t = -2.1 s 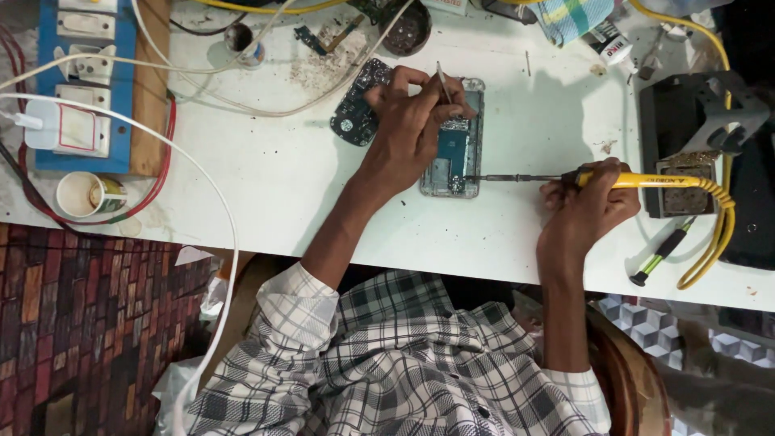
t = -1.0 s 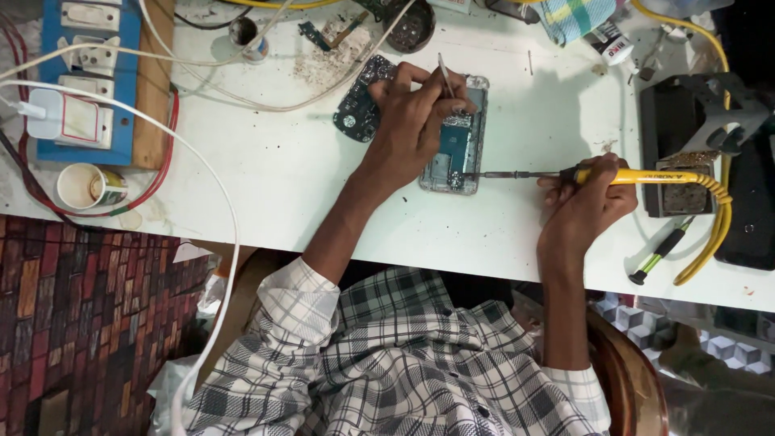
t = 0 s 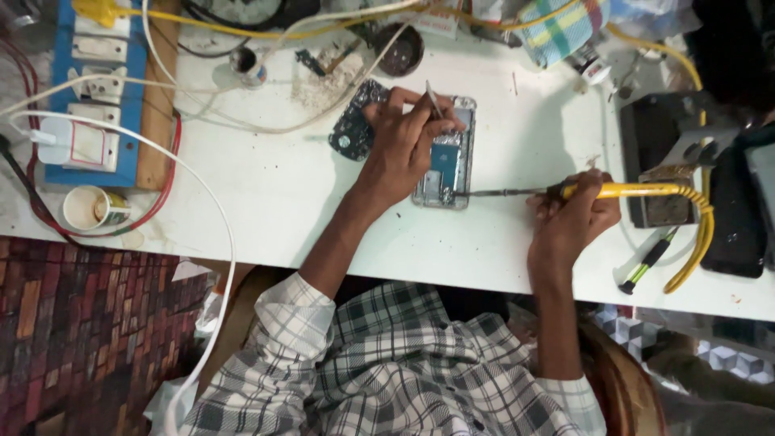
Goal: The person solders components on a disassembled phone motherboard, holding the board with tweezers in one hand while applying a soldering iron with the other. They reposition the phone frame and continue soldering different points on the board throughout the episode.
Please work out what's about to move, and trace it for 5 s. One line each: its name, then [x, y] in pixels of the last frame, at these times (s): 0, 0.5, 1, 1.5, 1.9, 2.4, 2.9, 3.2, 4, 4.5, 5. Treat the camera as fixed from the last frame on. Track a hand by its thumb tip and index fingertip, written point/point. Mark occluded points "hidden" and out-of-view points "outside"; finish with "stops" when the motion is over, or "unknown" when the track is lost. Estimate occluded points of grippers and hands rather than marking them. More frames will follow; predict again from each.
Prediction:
yellow soldering iron: [569, 191] [578, 189] [583, 189] [586, 195] [583, 195] [587, 193] [590, 195] [597, 194] [593, 202] [585, 196] [594, 214]
metal tweezers: [434, 103] [412, 99] [415, 102] [404, 95] [417, 97] [437, 113] [448, 108] [432, 103] [443, 81] [450, 103] [449, 108]
left hand: [441, 120]/[455, 100] [428, 119]/[438, 112] [431, 122]/[433, 116] [428, 106]/[437, 114] [436, 111]/[443, 117] [441, 131]/[458, 131] [445, 138]/[458, 145] [443, 122]/[453, 114] [447, 101]/[464, 101] [459, 117]/[467, 124] [458, 121]/[463, 129]
right hand: [596, 171]/[575, 187] [614, 177]/[583, 188] [618, 189]/[589, 185] [624, 199]/[595, 191] [623, 187]/[586, 191] [628, 191]/[589, 190] [634, 195]/[597, 191] [643, 197]/[607, 190] [641, 197]/[595, 199] [625, 188]/[590, 194] [628, 200]/[596, 207]

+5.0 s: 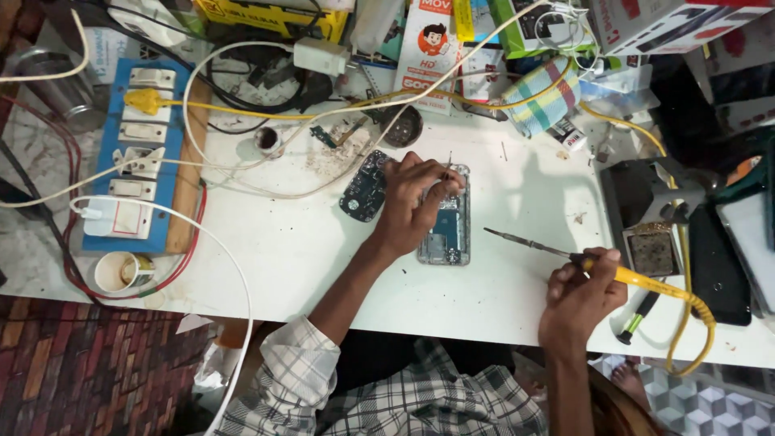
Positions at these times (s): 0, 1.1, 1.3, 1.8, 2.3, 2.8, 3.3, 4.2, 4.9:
yellow soldering iron: [589, 264] [561, 230] [561, 231] [562, 226] [565, 231] stops
metal tweezers: [447, 171] [457, 180] [459, 178] [461, 173] [463, 173] [462, 170] [462, 169] [459, 165] [458, 164]
right hand: [618, 251]/[589, 257] [583, 214]/[559, 224] [580, 212]/[559, 227] [582, 211]/[560, 222] [585, 214]/[567, 228] [589, 211]/[565, 228] [587, 213]/[567, 229] [581, 217]/[571, 235] [585, 212]/[568, 227]

